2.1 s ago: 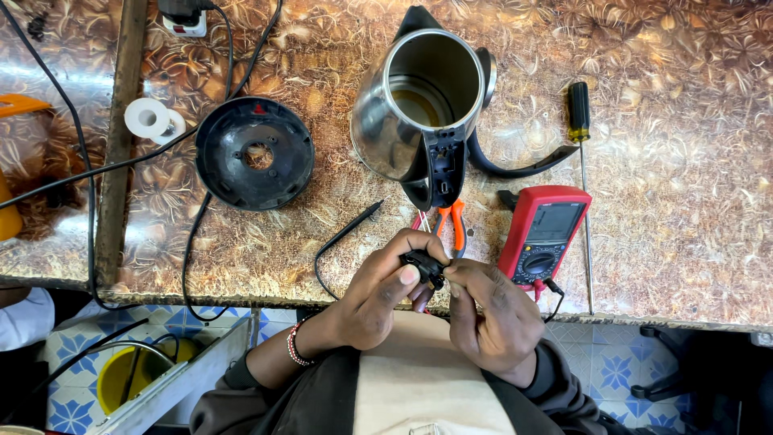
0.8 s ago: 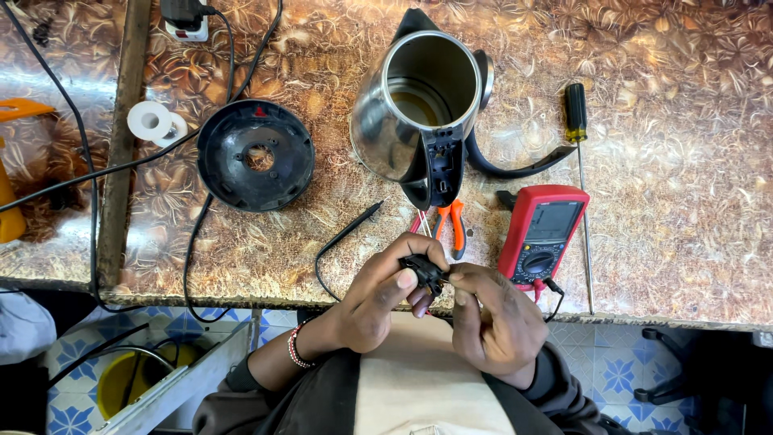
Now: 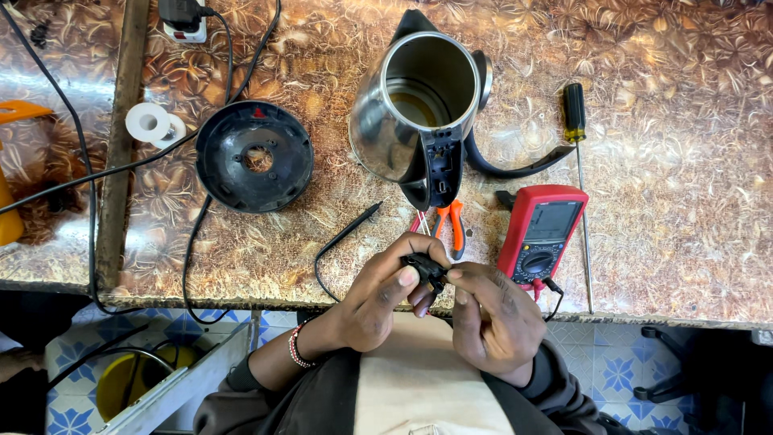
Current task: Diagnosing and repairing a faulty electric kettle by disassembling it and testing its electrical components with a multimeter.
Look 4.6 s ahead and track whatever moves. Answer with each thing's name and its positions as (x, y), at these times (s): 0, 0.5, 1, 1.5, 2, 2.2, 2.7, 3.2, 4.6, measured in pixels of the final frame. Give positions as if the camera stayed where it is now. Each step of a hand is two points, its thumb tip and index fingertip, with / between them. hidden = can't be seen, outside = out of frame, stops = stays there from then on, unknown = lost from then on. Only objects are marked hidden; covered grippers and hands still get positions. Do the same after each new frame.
small black kettle switch: (425, 269) (293, 246) (284, 292) hidden hidden hidden (439, 255) (444, 255) hidden
small thin metal strip: hidden (443, 268) hidden hidden hidden hidden (356, 272) (356, 272) hidden
left hand: (413, 272)/(446, 267) (275, 234)/(309, 246) (258, 282)/(295, 281) (285, 284)/(312, 281) (338, 297)/(351, 276) (333, 301)/(351, 277) outside unknown
right hand: (466, 292)/(458, 276) (463, 277)/(457, 267) (401, 275)/(387, 266) (357, 274)/(348, 260) (355, 308)/(352, 289) (356, 308)/(349, 288) (440, 264)/(445, 240) (443, 269)/(454, 237) (466, 312)/(446, 250)

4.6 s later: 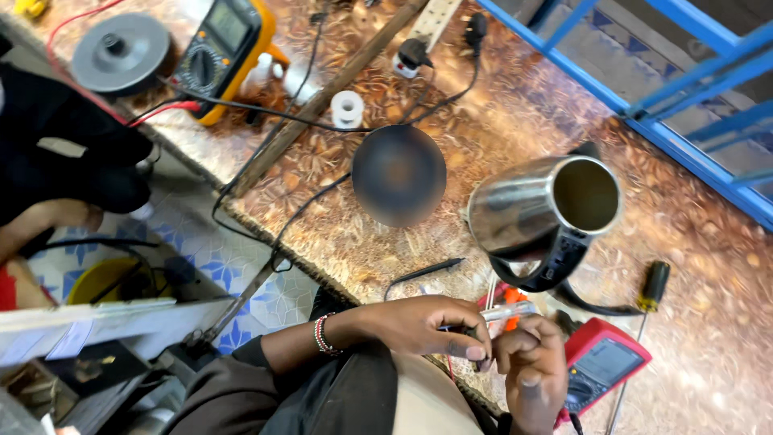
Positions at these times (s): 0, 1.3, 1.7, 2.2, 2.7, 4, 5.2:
small black kettle switch: hidden (491, 279) (488, 283) (496, 291) (498, 293) (494, 296) (497, 304)
clear-handled tester screwdriver: (501, 313) (563, 360) (549, 351) (547, 360) (534, 362) (561, 379) (583, 360)
left hand: (485, 351)/(486, 364) (489, 253)/(502, 289) (488, 259)/(498, 292) (495, 271)/(501, 294) (497, 269)/(503, 297) (491, 267)/(507, 301) (500, 277)/(504, 309)
right hand: (528, 378)/(520, 323) (531, 382)/(542, 363) (514, 366)/(524, 350) (519, 362)/(532, 346) (521, 377)/(530, 340) (532, 385)/(527, 353) (529, 349)/(525, 333)

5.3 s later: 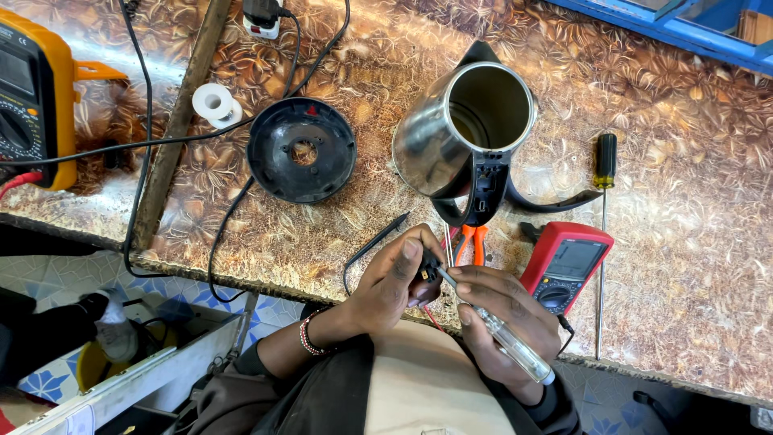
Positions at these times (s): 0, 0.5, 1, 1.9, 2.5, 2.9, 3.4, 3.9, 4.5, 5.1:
small black kettle switch: (428, 268) (429, 272) (338, 226) (383, 235) (399, 242) (405, 248) (409, 268) (417, 270) (427, 276) (427, 281)
clear-handled tester screwdriver: (498, 326) (497, 329) (414, 250) (428, 224) stops
small thin metal strip: hidden hidden (383, 268) hidden hidden (429, 268) (424, 273) (433, 275) (439, 277) hidden
left hand: (416, 245)/(441, 268) (414, 251)/(439, 271) (314, 202)/(355, 228) (370, 220)/(398, 229) (386, 228)/(416, 237) (404, 245)/(425, 247) (395, 234)/(426, 268) (406, 240)/(433, 271) (415, 251)/(430, 274) (415, 257)/(431, 281)
right hand: (465, 309)/(461, 291) (464, 310)/(462, 296) (415, 259)/(414, 233) (381, 286)/(391, 278) (425, 284)/(412, 283) (441, 285)/(437, 271) (451, 289)/(446, 276) (457, 286)/(445, 276) (455, 290)/(448, 281) (454, 293)/(447, 287)

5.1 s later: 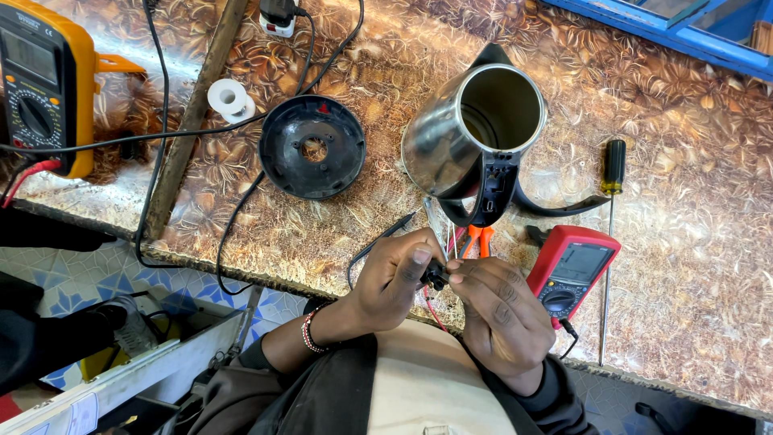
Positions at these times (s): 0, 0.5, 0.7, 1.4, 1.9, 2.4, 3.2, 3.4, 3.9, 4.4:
small black kettle switch: (435, 274) (436, 274) (437, 275) (444, 281) (445, 278) (445, 276) (447, 283) stops
left hand: (424, 250)/(438, 275) (428, 250)/(436, 275) (432, 251)/(435, 277) (439, 256)/(437, 282) (438, 253)/(438, 281) (439, 251)/(431, 279) (441, 260)/(439, 285) stops
right hand: (462, 287)/(455, 281) (460, 284)/(455, 279) (460, 288)/(453, 279) (461, 290)/(464, 278) (468, 295)/(465, 276) (468, 295)/(464, 277) (479, 298)/(472, 283) (475, 297)/(470, 285) (473, 301)/(469, 287) (477, 300)/(478, 291)

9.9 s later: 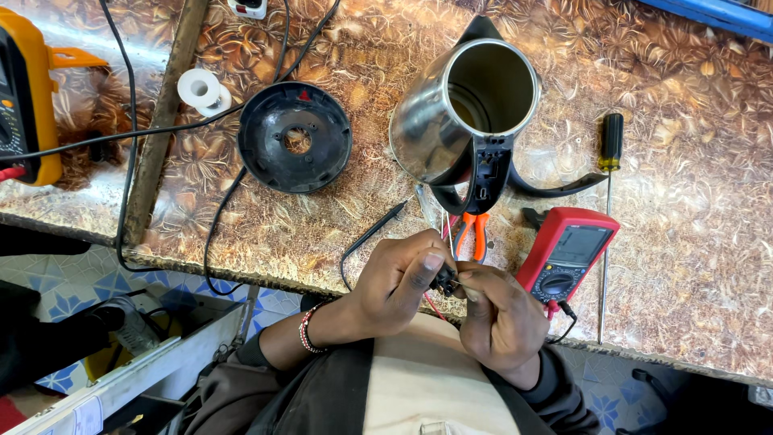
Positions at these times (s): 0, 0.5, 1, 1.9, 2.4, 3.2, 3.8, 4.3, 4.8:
small black kettle switch: (446, 280) (446, 281) (445, 280) (444, 280) (441, 275) (442, 284) (358, 232) (374, 244) (416, 256)
clear-handled tester screwdriver: (429, 209) (429, 209) (429, 209) (429, 209) (429, 209) (429, 209) (429, 209) (424, 221) (511, 323)
small thin metal strip: (464, 286) (463, 286) (462, 285) (464, 285) (466, 282) (457, 287) (391, 247) hidden hidden
left hand: (435, 255)/(449, 279) (436, 256)/(451, 281) (437, 254)/(451, 277) (437, 253)/(454, 279) (429, 250)/(452, 277) (434, 260)/(449, 283) (334, 210)/(367, 234) (358, 209)/(387, 243) (405, 223)/(425, 259)
right hand: (479, 293)/(470, 277) (479, 294)/(469, 277) (477, 291)/(469, 277) (481, 291)/(470, 277) (481, 289)/(477, 277) (475, 293)/(466, 281) (398, 258)/(397, 252) (425, 233)/(433, 224) (507, 339)/(518, 323)

